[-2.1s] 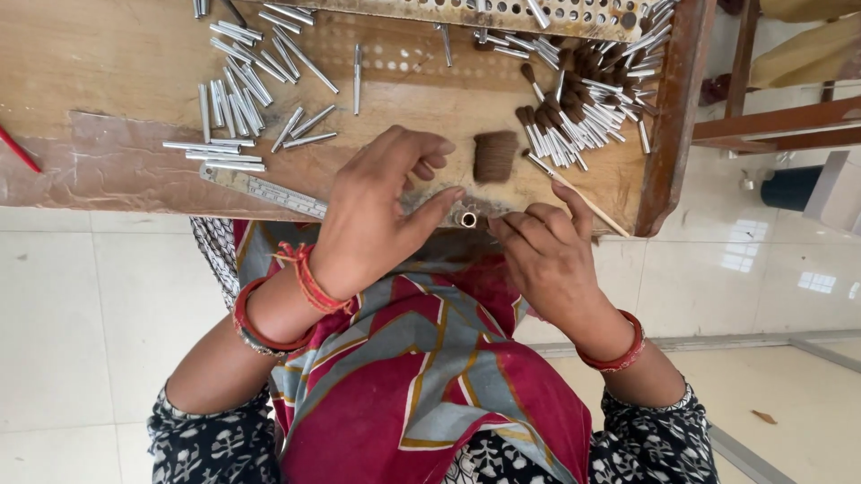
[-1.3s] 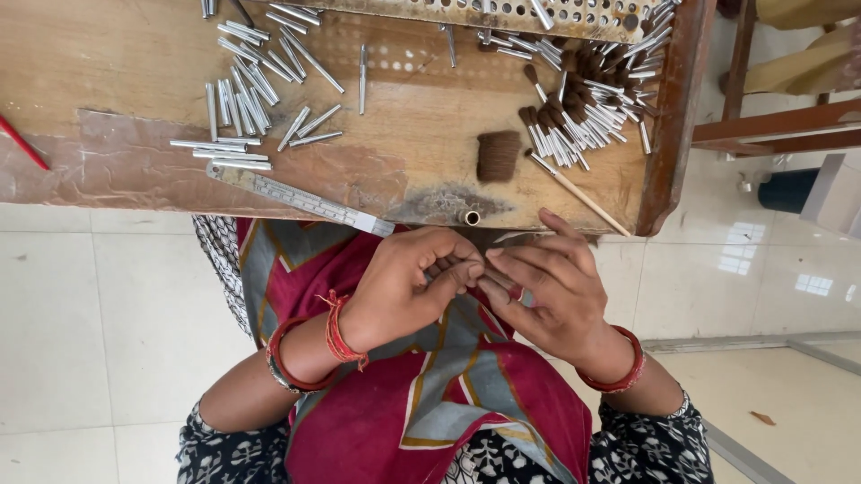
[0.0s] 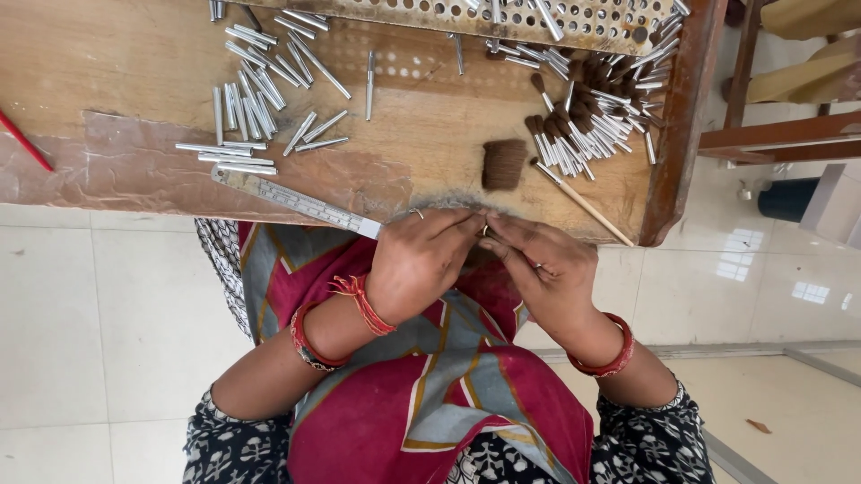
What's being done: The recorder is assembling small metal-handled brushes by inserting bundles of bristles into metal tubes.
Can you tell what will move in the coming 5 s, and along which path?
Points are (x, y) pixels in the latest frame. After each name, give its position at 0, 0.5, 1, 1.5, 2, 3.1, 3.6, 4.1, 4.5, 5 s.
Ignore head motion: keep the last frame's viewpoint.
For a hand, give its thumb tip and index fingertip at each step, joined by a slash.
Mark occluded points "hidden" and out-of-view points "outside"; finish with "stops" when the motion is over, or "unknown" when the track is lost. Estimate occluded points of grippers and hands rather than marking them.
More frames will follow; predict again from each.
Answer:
small tuft of brown bristles: (487, 229) (497, 241) (481, 228) (476, 227) (476, 229) (474, 223) (484, 264) (490, 269) (481, 280) (466, 272)
left hand: (470, 237)/(478, 218) (469, 252)/(477, 184) (448, 246)/(446, 187) (464, 251)/(458, 218) (479, 252)/(466, 218) (469, 241)/(463, 226) (470, 264)/(486, 268) (470, 269)/(473, 271) (467, 279)/(465, 280) (451, 270)/(450, 272)
right hand: (494, 243)/(494, 215) (488, 258)/(512, 212) (478, 237)/(487, 217) (480, 239)/(481, 218) (485, 245)/(483, 219) (479, 233)/(477, 214) (501, 265)/(497, 257) (512, 268)/(506, 258) (490, 286)/(479, 260) (488, 280)/(474, 268)

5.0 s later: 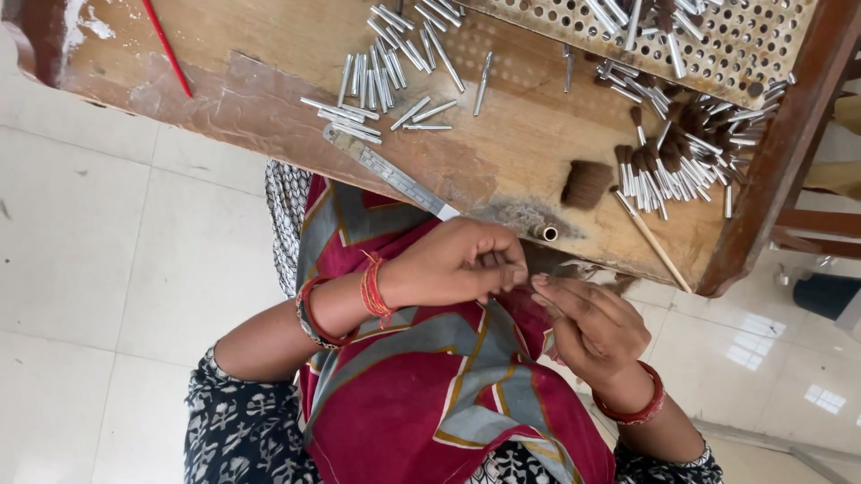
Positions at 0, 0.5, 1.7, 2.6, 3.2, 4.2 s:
small tuft of brown bristles: (531, 282) hidden (553, 295) (562, 293) (561, 291) hidden
silver metal tube: hidden hidden (546, 292) (541, 277) (549, 282) (545, 263)
left hand: (519, 277)/(515, 278) (406, 52)/(412, 55) (534, 274)/(533, 272) (527, 269)/(521, 258) (530, 271)/(527, 263) (537, 272)/(542, 255)
right hand: (549, 295)/(544, 280) (561, 285)/(558, 270) (552, 299)/(562, 290) (548, 301)/(577, 253) (557, 297)/(569, 276) (568, 275)/(585, 258)

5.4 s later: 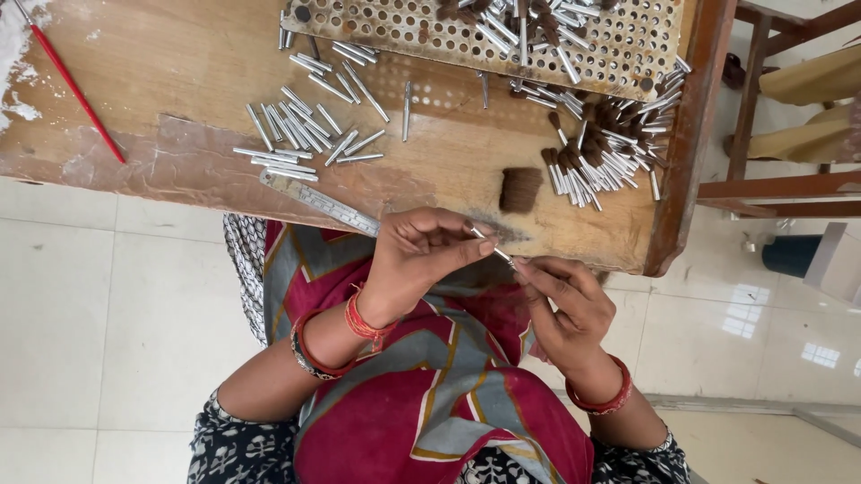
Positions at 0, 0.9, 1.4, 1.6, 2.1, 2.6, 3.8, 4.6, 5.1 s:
silver metal tube: (486, 241) (497, 269) (498, 272) (494, 269) (470, 273) (426, 260) (467, 273) (508, 226) hidden
wooden stick with metal tip: (527, 274) (590, 232) stops
left hand: (480, 247)/(480, 234) (495, 282)/(494, 269) (495, 286)/(496, 270) (490, 286)/(493, 268) (422, 304)/(435, 281) (362, 261)/(378, 230) (465, 290)/(468, 272) (509, 237)/(512, 214) (510, 198)/(516, 181)
right hand: (523, 277)/(523, 262) (510, 268)/(510, 259) (512, 269)/(515, 264) (507, 269)/(508, 263) (477, 282)/(479, 270) (440, 270)/(430, 255) (486, 278)/(486, 257) (578, 222)/(581, 222) (550, 259)/(523, 230)

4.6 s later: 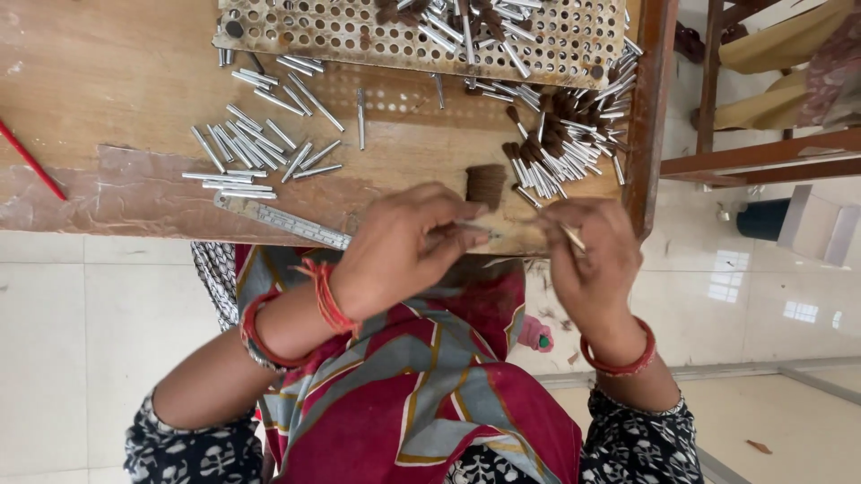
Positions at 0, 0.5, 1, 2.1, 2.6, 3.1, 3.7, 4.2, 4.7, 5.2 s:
small brass shaping cup: (457, 240) (457, 240) (457, 240) (457, 240) (457, 240) (457, 240) (457, 240) (467, 247) stops
small tuft of brown bristles: hidden hidden (484, 233) (480, 235) (473, 263) (477, 289) (479, 257) (470, 243) (486, 256) (470, 250)
left hand: (476, 240)/(477, 216) (476, 196)/(481, 179) (481, 219)/(490, 167) (472, 203)/(464, 153) (448, 282)/(447, 260) (463, 288)/(457, 289) (439, 260)/(436, 237) (454, 255)/(464, 234) (459, 267)/(460, 214) (437, 265)/(431, 210)
right hand: (545, 215)/(548, 216) (524, 253)/(493, 228) (500, 251)/(492, 235) (498, 255)/(484, 234) (482, 271)/(481, 260) (467, 300)/(470, 276) (493, 265)/(492, 255) (486, 256)/(480, 237) (476, 275)/(484, 238) (469, 252)/(471, 234)

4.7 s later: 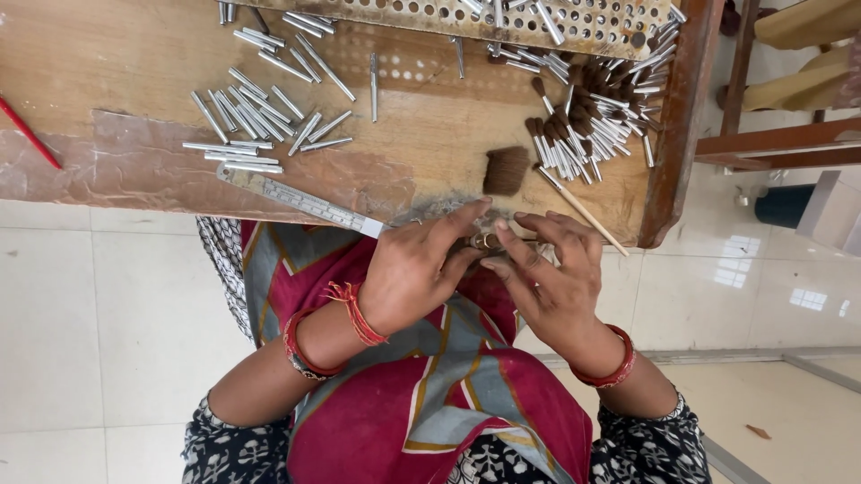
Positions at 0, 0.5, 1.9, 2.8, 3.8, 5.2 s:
small brass shaping cup: (488, 241) (484, 235) (485, 224) stops
small tuft of brown bristles: (503, 242) (486, 235) (484, 224) (483, 220) (492, 268) (486, 264)
left hand: (474, 251)/(479, 196) (451, 249)/(449, 191) (480, 242)/(475, 219) (478, 240)/(472, 224) (471, 270)/(476, 271) (277, 82)/(285, 81)
right hand: (490, 261)/(502, 223) (483, 236)/(488, 217) (491, 238)/(488, 212) (489, 229)/(487, 213) (509, 270)/(504, 257) (506, 263)/(496, 250)

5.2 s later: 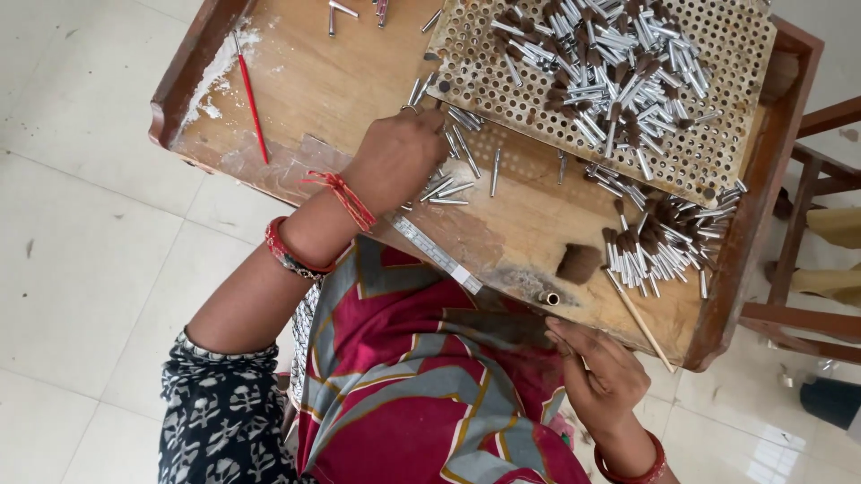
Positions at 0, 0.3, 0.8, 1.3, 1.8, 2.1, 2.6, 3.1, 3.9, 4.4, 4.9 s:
wooden stick with metal tip: (640, 321) (640, 321) (640, 321) (640, 321) (640, 321) (640, 321) (640, 321) (640, 321) (625, 299) (583, 349) (569, 346)
silver metal tube: hidden hidden (543, 332) (541, 332) (539, 325) (539, 325) (542, 328) (542, 323) (536, 298) (537, 283) (545, 298)
left hand: (427, 154)/(432, 155) (448, 191)/(464, 174) (529, 315)/(529, 309) (530, 317)/(531, 314) (523, 314)/(523, 304) (525, 317)/(522, 305) (527, 319)/(526, 313) (523, 316)/(521, 307) (527, 303)/(530, 291) (531, 283)/(531, 272) (537, 302)/(532, 289)
right hand: (563, 334)/(559, 319) (565, 339)/(562, 323) (560, 344)/(564, 333) (549, 336)/(559, 325) (549, 337)/(554, 314) (538, 347)/(566, 302) (553, 345)/(562, 321) (533, 351)/(563, 319) (598, 310)/(612, 294) (583, 347)/(588, 327) (572, 347)/(575, 325)

